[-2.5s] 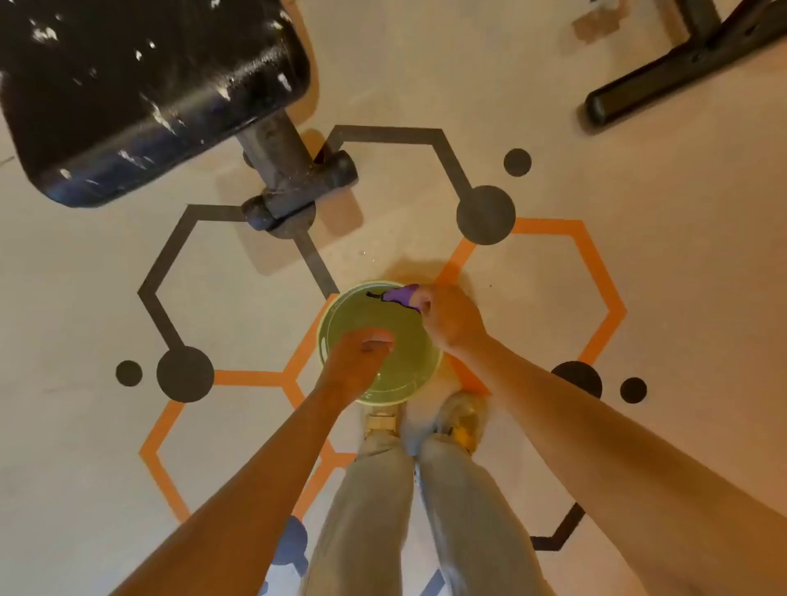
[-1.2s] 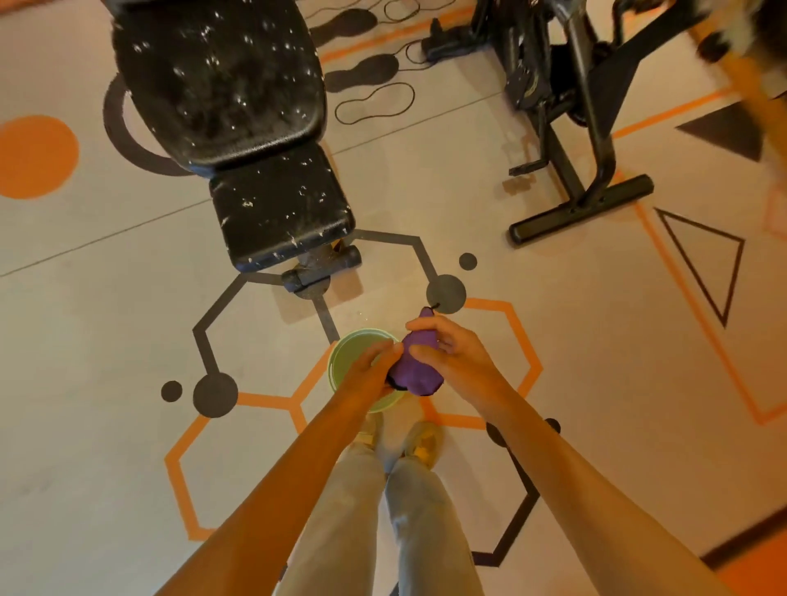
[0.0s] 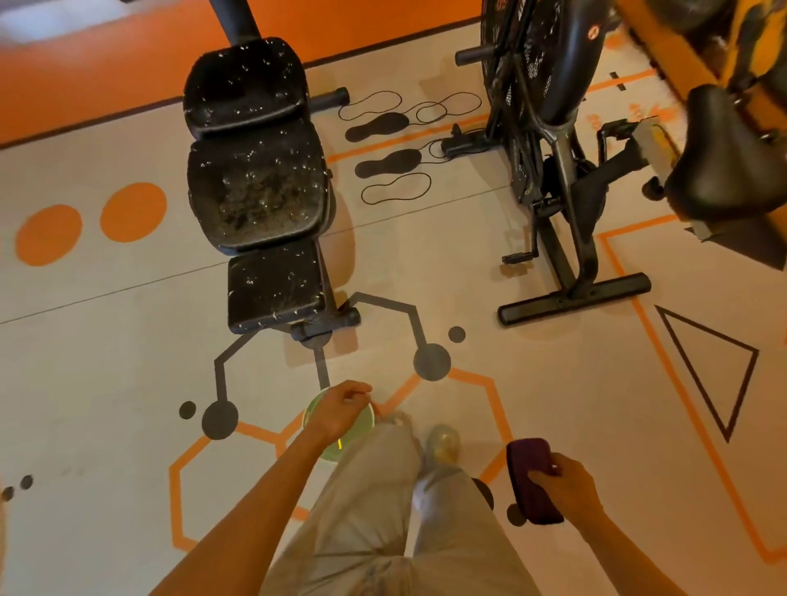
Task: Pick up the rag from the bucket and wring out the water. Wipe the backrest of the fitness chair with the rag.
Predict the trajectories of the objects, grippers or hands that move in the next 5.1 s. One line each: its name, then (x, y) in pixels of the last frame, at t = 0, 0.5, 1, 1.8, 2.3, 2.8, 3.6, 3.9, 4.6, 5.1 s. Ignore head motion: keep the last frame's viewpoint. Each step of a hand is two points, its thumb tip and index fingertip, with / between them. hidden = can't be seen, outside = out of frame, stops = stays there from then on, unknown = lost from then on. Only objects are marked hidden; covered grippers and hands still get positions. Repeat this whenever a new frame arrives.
purple rag with black trim: (531, 478) (550, 370) (487, 169) (375, 58) (290, 28) (278, 41) (264, 37) (269, 50) (263, 53) (255, 43)
left hand: (363, 400)/(370, 395) (337, 335)/(338, 337) (348, 197)/(350, 197) (284, 117)/(290, 117) (252, 61)/(255, 62) (248, 66)/(243, 62) (240, 72)/(229, 69) stops
right hand: (531, 477)/(539, 471) (539, 387)/(558, 395) (485, 164)/(494, 166) (374, 60)/(377, 57) (289, 21)/(293, 20) (279, 45)/(275, 19) (263, 43)/(267, 32) (266, 57)/(267, 48) (261, 63)/(262, 52) (251, 51)/(252, 40)

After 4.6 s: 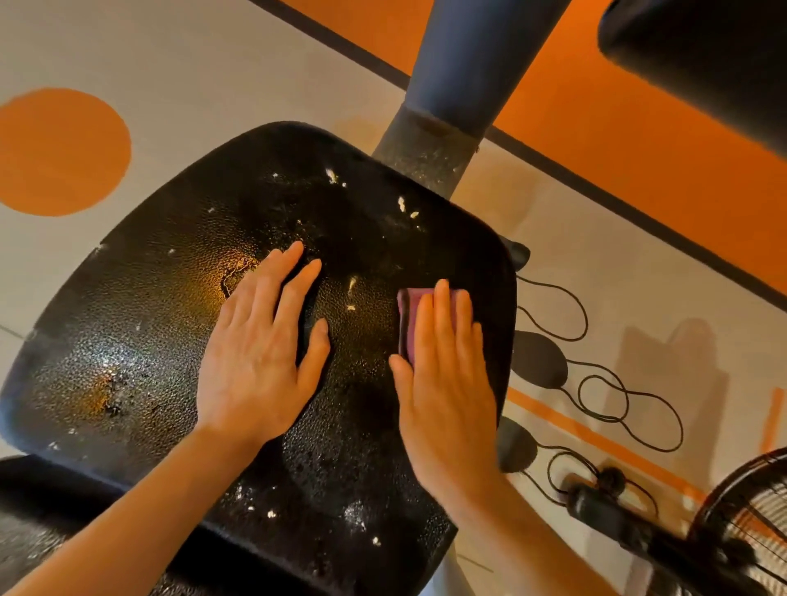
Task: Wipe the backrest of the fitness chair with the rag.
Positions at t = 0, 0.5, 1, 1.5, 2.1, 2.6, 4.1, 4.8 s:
purple rag with black trim: (428, 320) (437, 236) (393, 171) (397, 178) (454, 212) (464, 222) (330, 156) (306, 132)
left hand: (321, 320)/(307, 264) (321, 320)/(309, 264) (268, 282)/(244, 229) (265, 283)/(242, 228) (264, 283)/(239, 229) (265, 284)/(240, 229) (263, 279)/(238, 224) (138, 341)/(92, 287)
right hand: (397, 354)/(429, 297) (408, 256)/(438, 212) (388, 187)/(408, 158) (403, 186)/(402, 180) (465, 211)/(451, 196) (475, 228)/(467, 200) (328, 174)/(349, 133) (301, 146)/(318, 102)

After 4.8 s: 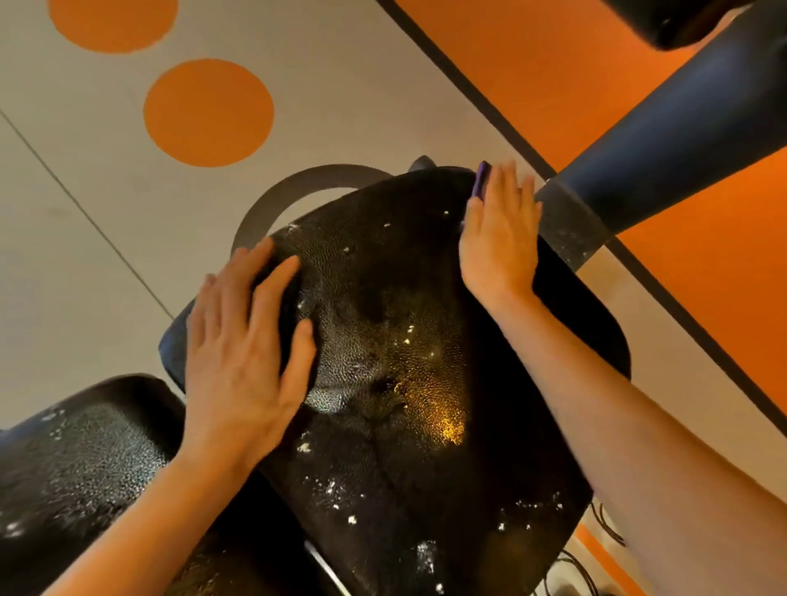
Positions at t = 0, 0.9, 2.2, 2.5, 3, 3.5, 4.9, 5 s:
purple rag with black trim: (483, 184) (438, 176) (378, 299) (353, 220) (408, 266) (357, 296) (334, 386) (324, 370)
left hand: (306, 320)/(285, 260) (268, 344)/(234, 285) (264, 340)/(234, 284) (266, 341)/(235, 285) (264, 341)/(234, 284) (266, 342)/(235, 282) (218, 411)/(162, 341) (220, 413)/(164, 342)
right hand: (478, 196)/(501, 163) (424, 193)/(450, 152) (367, 341)/(358, 283) (339, 243)/(352, 192) (405, 291)/(406, 236) (351, 330)/(342, 273) (332, 424)/(316, 361) (319, 405)/(308, 345)

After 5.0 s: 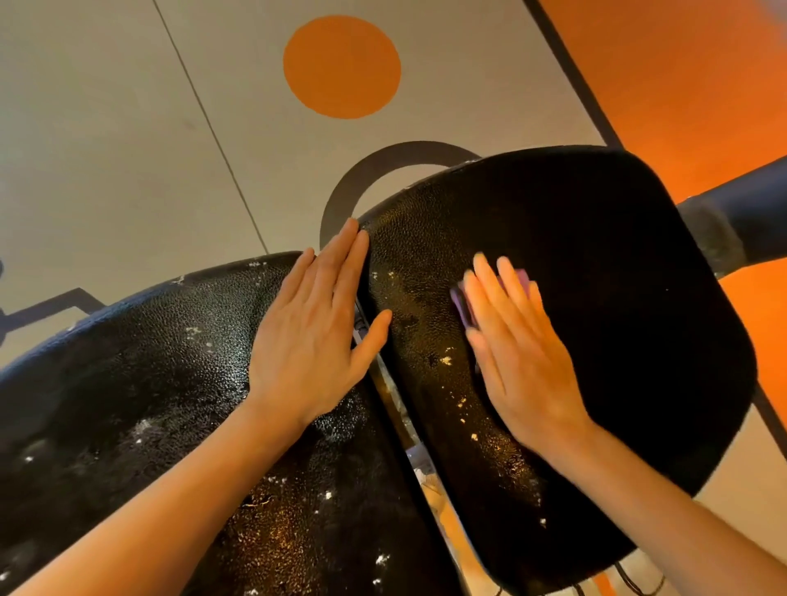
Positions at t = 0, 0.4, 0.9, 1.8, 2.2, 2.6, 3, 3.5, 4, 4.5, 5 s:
purple rag with black trim: (486, 296) (467, 326) (417, 241) (372, 235) (405, 296) (465, 369) (486, 361) (520, 313) (519, 390) (542, 483) (536, 500)
left hand: (389, 306)/(358, 230) (390, 305)/(358, 228) (341, 339)/(308, 261) (338, 346)/(300, 275) (336, 349)/(304, 278) (416, 436)/(406, 366) (437, 448)/(406, 362) (443, 454)/(410, 361) (444, 455)/(407, 365) (481, 504)/(469, 424) (489, 509)/(473, 426)
right hand: (473, 326)/(474, 271) (456, 361)/(447, 304) (402, 265)/(404, 214) (349, 282)/(345, 226) (380, 341)/(374, 285) (434, 406)/(438, 348) (471, 387)/(479, 335) (511, 329)/(526, 282) (502, 421)/(521, 368) (496, 510)/(509, 453) (511, 534)/(518, 471)

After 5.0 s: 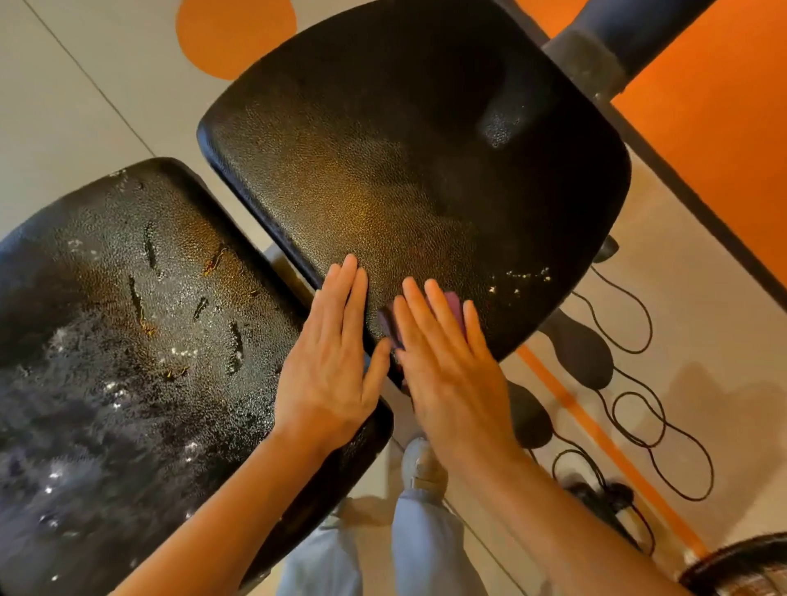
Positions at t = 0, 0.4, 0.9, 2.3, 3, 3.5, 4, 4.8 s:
purple rag with black trim: (428, 317) (442, 314) (524, 234) (494, 296) (523, 276) (503, 350) (476, 392) (578, 312)
left hand: (384, 333)/(355, 268) (389, 335)/(358, 269) (405, 336)/(405, 270) (427, 325)/(433, 267) (426, 321)/(438, 259) (472, 333)/(508, 298) (470, 336)/(509, 302) (588, 221)/(610, 194)
right hand: (411, 350)/(409, 299) (426, 343)/(437, 292) (501, 248)/(528, 204) (450, 320)/(458, 267) (503, 289)/(531, 255) (490, 364)/(541, 347) (467, 394)/(521, 379) (556, 314)/(605, 289)

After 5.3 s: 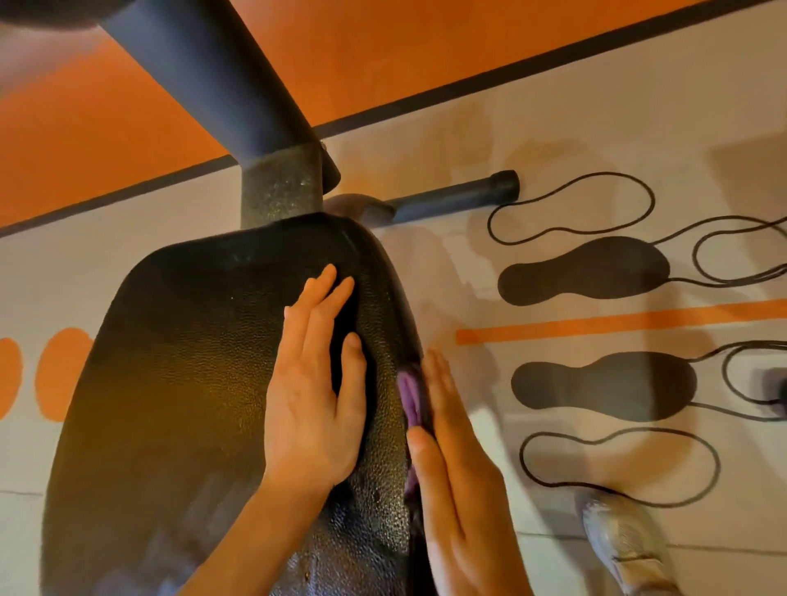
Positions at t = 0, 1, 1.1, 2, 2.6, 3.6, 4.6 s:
purple rag with black trim: (411, 406) (387, 288) (409, 382) outside (297, 261) (140, 590) (99, 302)
left hand: (352, 333)/(349, 280) (351, 334)/(345, 283) (351, 333)/(345, 282) outside outside/(150, 567) (89, 591)/(54, 554) (21, 497)/(40, 486)
right hand: (412, 421)/(408, 358) (391, 304)/(390, 258) (397, 411)/(418, 336) outside (307, 276)/(292, 232) outside (87, 305)/(94, 305)

